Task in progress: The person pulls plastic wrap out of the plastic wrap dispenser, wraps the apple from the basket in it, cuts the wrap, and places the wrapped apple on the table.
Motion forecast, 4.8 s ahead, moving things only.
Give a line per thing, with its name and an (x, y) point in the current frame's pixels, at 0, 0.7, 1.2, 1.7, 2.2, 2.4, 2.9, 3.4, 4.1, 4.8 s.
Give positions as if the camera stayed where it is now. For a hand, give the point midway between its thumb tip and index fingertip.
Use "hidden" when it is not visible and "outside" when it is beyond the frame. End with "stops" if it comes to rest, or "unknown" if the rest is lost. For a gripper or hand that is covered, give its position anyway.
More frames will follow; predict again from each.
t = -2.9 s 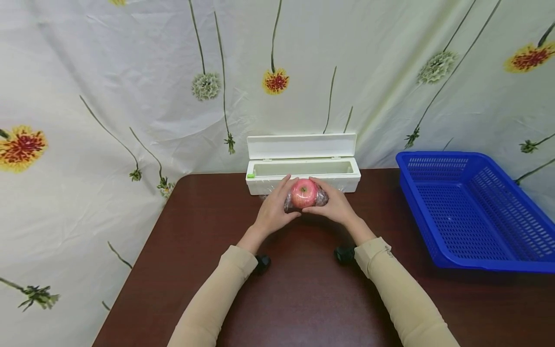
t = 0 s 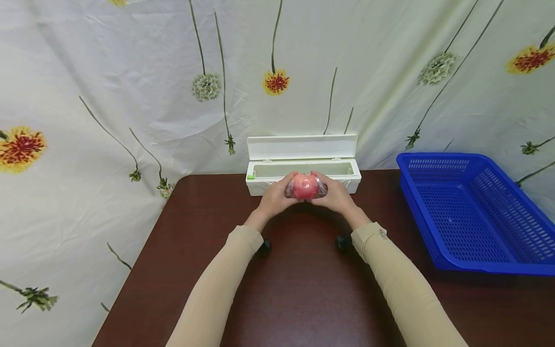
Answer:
left hand: (289, 186) (290, 188) (292, 191) (291, 194) stops
right hand: (299, 186) (298, 188) (297, 192) (297, 196) (298, 198) (298, 198) (298, 199) (298, 201) (298, 196) (297, 195)

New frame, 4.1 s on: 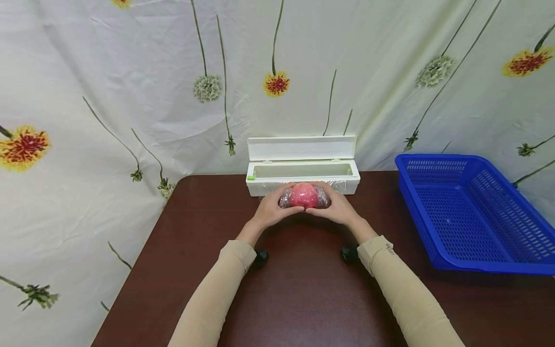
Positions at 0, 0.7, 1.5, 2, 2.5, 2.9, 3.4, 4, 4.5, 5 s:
red apple: (304, 196) (303, 196) (302, 198) (302, 201) (303, 203) (303, 205) (303, 207) stops
left hand: (290, 196) (290, 195) (288, 196) (288, 199) (288, 201) (288, 205) (288, 206) stops
right hand: (297, 196) (297, 195) (295, 200) (295, 201) (296, 203) (296, 204) (296, 206) (296, 208) stops

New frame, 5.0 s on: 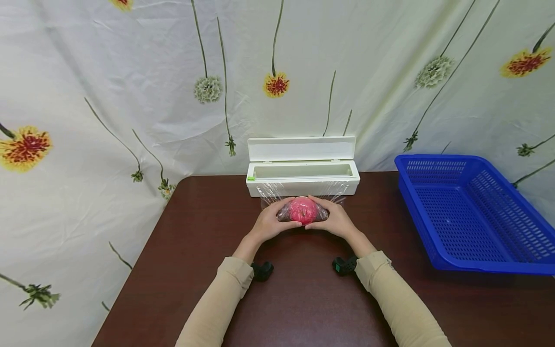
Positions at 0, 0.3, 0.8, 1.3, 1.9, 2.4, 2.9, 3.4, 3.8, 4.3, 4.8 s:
left hand: (287, 210) (287, 210) (287, 211) (286, 210) (286, 209) (285, 207) (286, 204) (286, 203) (285, 203) (282, 201) (271, 195)
right hand: (296, 211) (296, 211) (296, 212) (295, 212) (295, 213) (296, 208) (299, 205) (299, 204) (299, 204) (297, 200) (298, 194)

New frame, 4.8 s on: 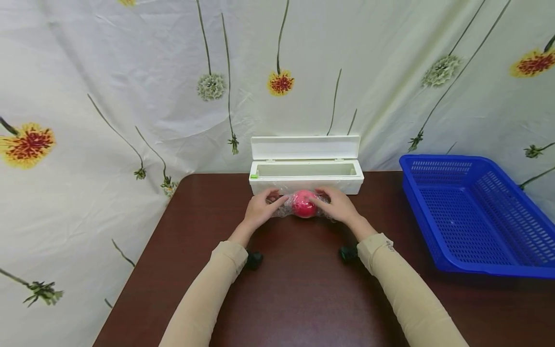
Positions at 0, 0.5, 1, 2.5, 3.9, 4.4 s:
left hand: (274, 194) (259, 189) (249, 176) stops
right hand: (301, 194) (291, 188) (277, 184) (261, 179) (249, 176) (248, 175)

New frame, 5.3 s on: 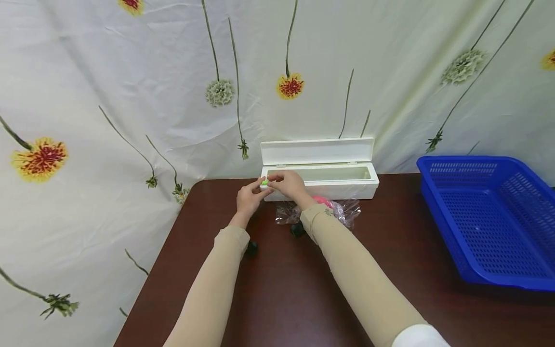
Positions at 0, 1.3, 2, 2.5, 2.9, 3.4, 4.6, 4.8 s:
green sliding cutter tab: (265, 182) (268, 182) (270, 182) (272, 183) (273, 183) (276, 183) (288, 183) (289, 183)
right hand: (257, 181) (260, 181) (262, 182) (264, 182) (265, 182) (266, 182) (277, 182) (278, 182)

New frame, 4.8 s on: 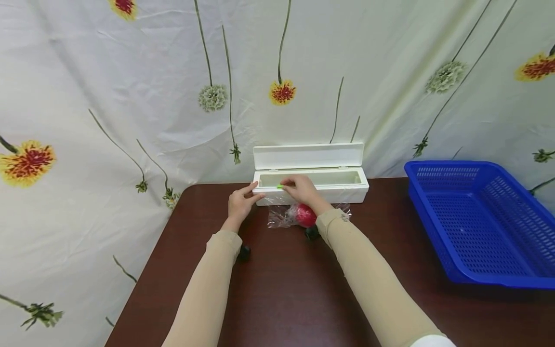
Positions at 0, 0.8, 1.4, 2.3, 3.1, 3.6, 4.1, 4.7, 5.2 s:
green sliding cutter tab: (281, 187) (284, 187) (286, 187) hidden (291, 187) (293, 186) (295, 186) (297, 185) (303, 186)

